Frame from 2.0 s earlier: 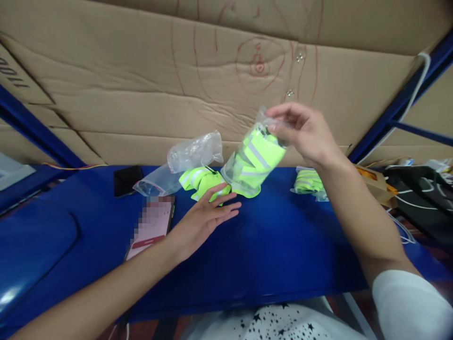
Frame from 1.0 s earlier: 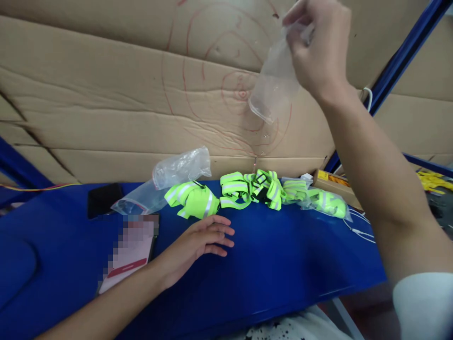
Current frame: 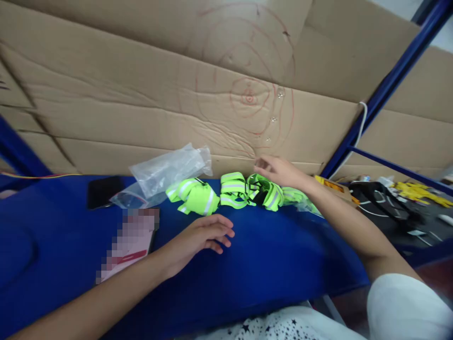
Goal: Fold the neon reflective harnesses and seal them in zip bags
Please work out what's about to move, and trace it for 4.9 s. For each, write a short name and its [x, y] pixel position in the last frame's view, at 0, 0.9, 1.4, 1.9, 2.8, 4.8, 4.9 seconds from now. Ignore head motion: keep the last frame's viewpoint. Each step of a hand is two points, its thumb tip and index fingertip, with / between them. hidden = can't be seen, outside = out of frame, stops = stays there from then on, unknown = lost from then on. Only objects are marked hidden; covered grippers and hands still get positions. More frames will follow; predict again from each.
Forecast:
clear zip bag: [294, 197] [271, 197] [243, 221] [244, 221] [244, 223] [266, 113] [253, 111]
neon reflective harness: [294, 197] [272, 195] [246, 217] [247, 218] [247, 220] [242, 218] [242, 218]
left hand: [232, 230]/[233, 228] [239, 232]/[239, 222] [238, 234]/[233, 236] [240, 242]/[234, 238] [242, 253]/[240, 250] [239, 234]/[235, 241] [239, 234]/[234, 242]
right hand: [255, 170]/[254, 166] [292, 187]/[285, 192] [256, 241]/[260, 239] [244, 258]/[248, 250] [250, 252]/[249, 258] [304, 100]/[298, 94] [287, 106]/[280, 103]

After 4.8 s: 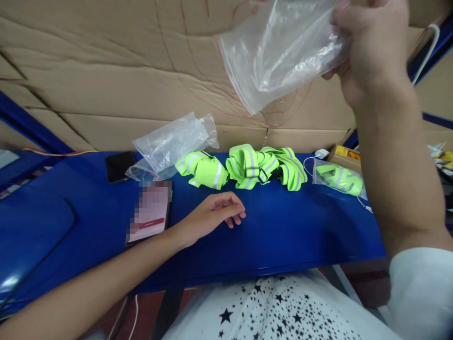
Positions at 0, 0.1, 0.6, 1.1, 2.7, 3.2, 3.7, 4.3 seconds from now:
clear zip bag: [280, 52] [261, 50] [164, 136] [168, 153] [185, 144] [166, 158] stops
clear zip bag: [338, 178] [338, 178] [338, 178] [338, 178] [325, 172] [336, 149] [244, 196] [246, 194]
neon reflective harness: [340, 178] [340, 178] [340, 178] [340, 178] [328, 172] [338, 150] [249, 189] [252, 186]
left hand: [247, 207]/[243, 213] [247, 207]/[243, 214] [247, 209]/[244, 216] [248, 213]/[243, 220] [183, 144]/[177, 128] [197, 161]/[198, 157] [237, 220]/[239, 215] [241, 220]/[241, 225]
right hand: [344, 16]/[333, 6] [313, 36]/[303, 31] [190, 123]/[181, 108] [164, 141]/[170, 147] [322, 177]/[321, 164] [334, 167]/[332, 145] [261, 203]/[242, 196] [248, 235]/[247, 208]

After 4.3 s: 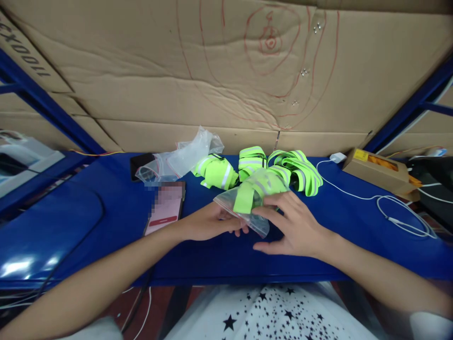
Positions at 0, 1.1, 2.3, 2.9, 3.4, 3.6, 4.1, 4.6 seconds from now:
clear zip bag: [253, 198] [257, 198] [258, 198] [259, 195] [243, 207] [270, 177] [294, 100] [242, 123]
neon reflective harness: [260, 191] [265, 193] [266, 192] [266, 189] [268, 202] [291, 173] [280, 139] [284, 163]
left hand: [248, 224]/[248, 228] [251, 229]/[252, 229] [250, 232]/[248, 235] [240, 207]/[242, 216] [234, 208]/[236, 197] [241, 208]/[244, 182] [245, 210]/[249, 208] [247, 212]/[247, 214]
right hand: [255, 239]/[255, 212] [253, 228]/[254, 227] [255, 228]/[254, 231] [269, 213]/[270, 217] [280, 187]/[274, 172] [297, 141]/[304, 156] [284, 59]/[306, 58] unknown

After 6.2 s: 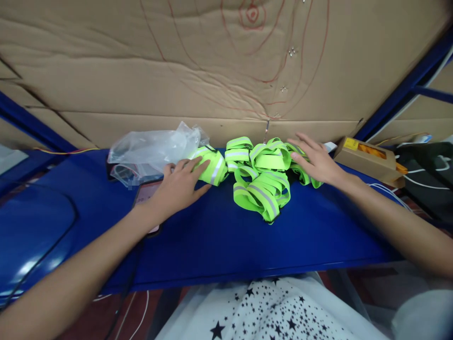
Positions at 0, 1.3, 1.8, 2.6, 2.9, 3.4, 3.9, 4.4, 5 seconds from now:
neon reflective harness: [210, 165] [228, 174] [228, 174] [243, 191] [245, 200] [229, 252] [225, 249] [225, 258] [218, 263]
neon reflective harness: [263, 194] [273, 198] [289, 196] [295, 197] stops
left hand: [209, 183]/[209, 162] [218, 197]/[230, 181] [213, 193]/[220, 175] [206, 210]/[234, 221] [208, 197]/[216, 204] [223, 212]/[237, 187] [224, 209]/[235, 195] [228, 221]/[242, 205] [237, 224]/[240, 212]
right hand: [291, 156]/[286, 141] [253, 226]/[244, 208] [275, 207]/[272, 212] [259, 207]/[262, 184] [271, 203]/[264, 203] [261, 243]/[246, 236] [260, 224]/[253, 198] [273, 193]/[265, 192] [259, 224]/[251, 207]

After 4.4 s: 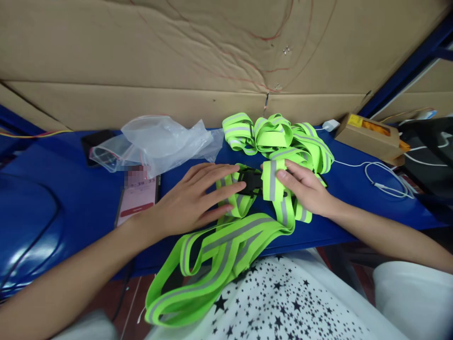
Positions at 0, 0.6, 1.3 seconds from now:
neon reflective harness: [226, 241] [220, 246] [217, 240]
left hand: [228, 205]/[242, 188] [237, 207]/[240, 195] [230, 190]/[226, 183]
right hand: [276, 173]/[266, 174] [261, 206]/[253, 189] [249, 187]/[252, 181]

